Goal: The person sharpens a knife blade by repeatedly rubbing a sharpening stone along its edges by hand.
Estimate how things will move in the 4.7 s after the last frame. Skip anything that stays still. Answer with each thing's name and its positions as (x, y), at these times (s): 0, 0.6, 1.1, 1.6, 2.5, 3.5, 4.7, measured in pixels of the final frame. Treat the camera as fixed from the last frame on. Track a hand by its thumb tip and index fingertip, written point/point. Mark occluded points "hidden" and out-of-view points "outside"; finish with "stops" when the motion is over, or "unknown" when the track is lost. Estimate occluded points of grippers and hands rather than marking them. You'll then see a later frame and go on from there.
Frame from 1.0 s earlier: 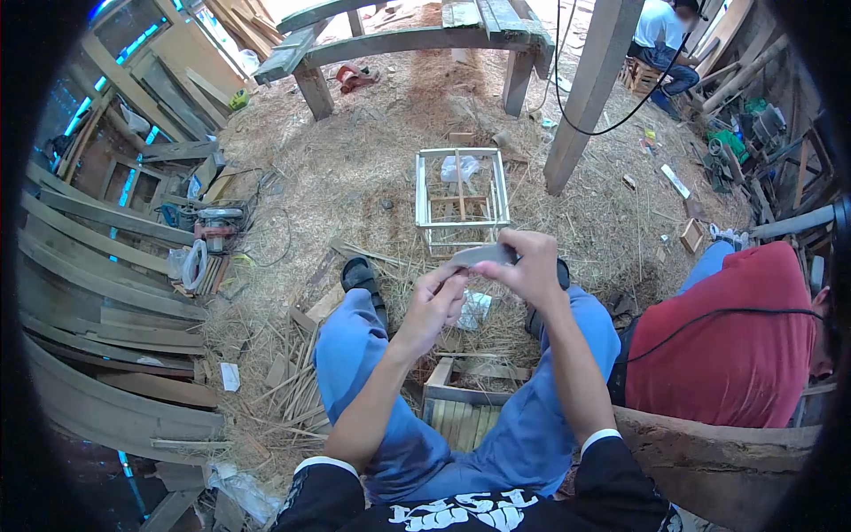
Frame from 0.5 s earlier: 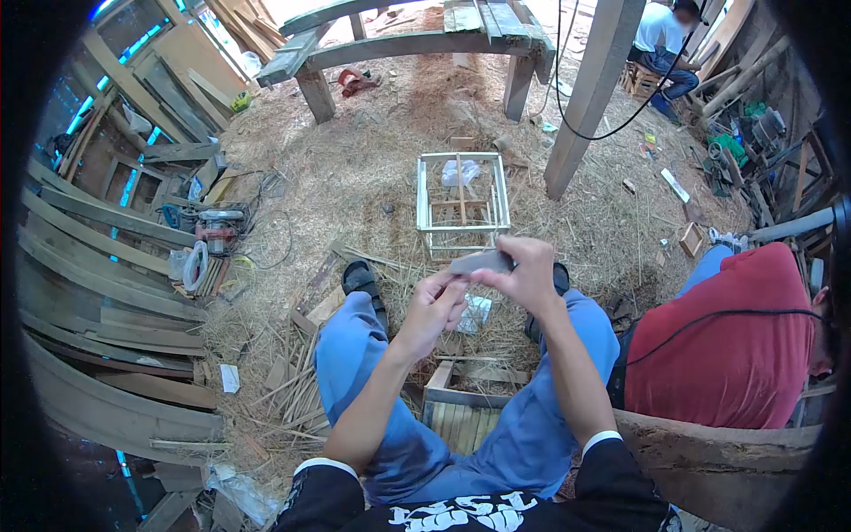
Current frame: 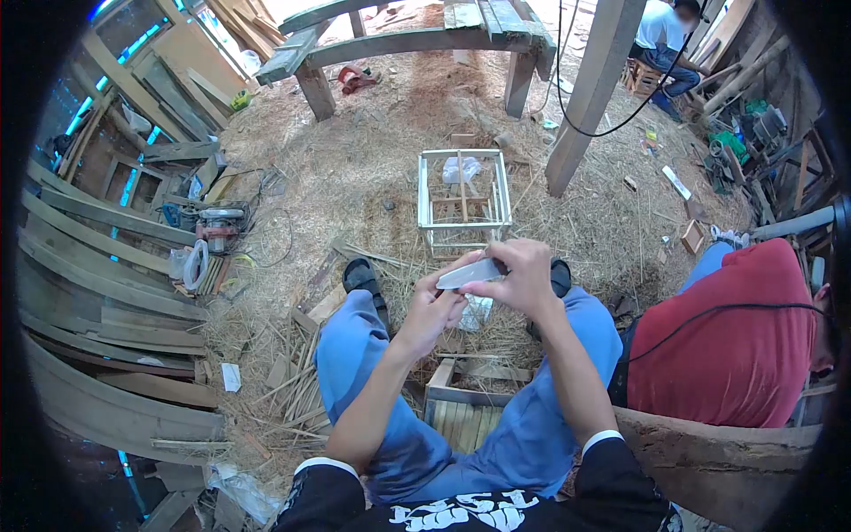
knife with broad grey blade: (472, 274) (489, 254) (481, 261) (479, 265) (500, 246) (505, 244) (518, 223)
thin bamboo stick: (465, 272) (466, 267) (465, 277) (469, 273) (476, 266) (471, 258) (472, 256)
right hand: (461, 286)/(500, 265) (474, 269)/(512, 256) (468, 276)/(508, 260) (466, 282)/(509, 263) (483, 263)/(519, 250) (475, 252)/(493, 248) (486, 237)/(491, 237)

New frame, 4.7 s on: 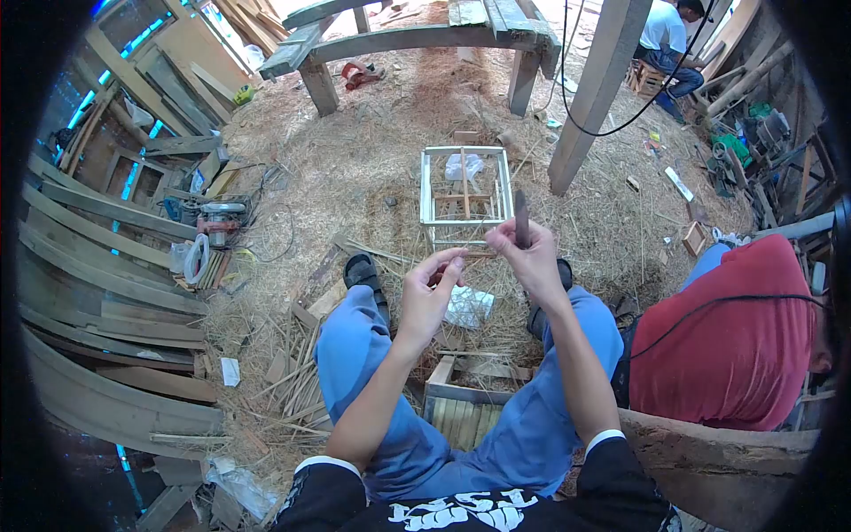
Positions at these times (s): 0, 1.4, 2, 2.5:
knife with broad grey blade: (521, 221) hidden (467, 289) hidden
thin bamboo stick: (475, 253) (449, 263) (438, 285) (433, 280)
left hand: (460, 262)/(466, 252) (424, 258)/(426, 253) (434, 268)/(434, 264) (427, 268)/(427, 264)
right hand: (488, 234)/(494, 234) (471, 256)/(477, 242) (450, 295)/(461, 294) (456, 300)/(463, 296)

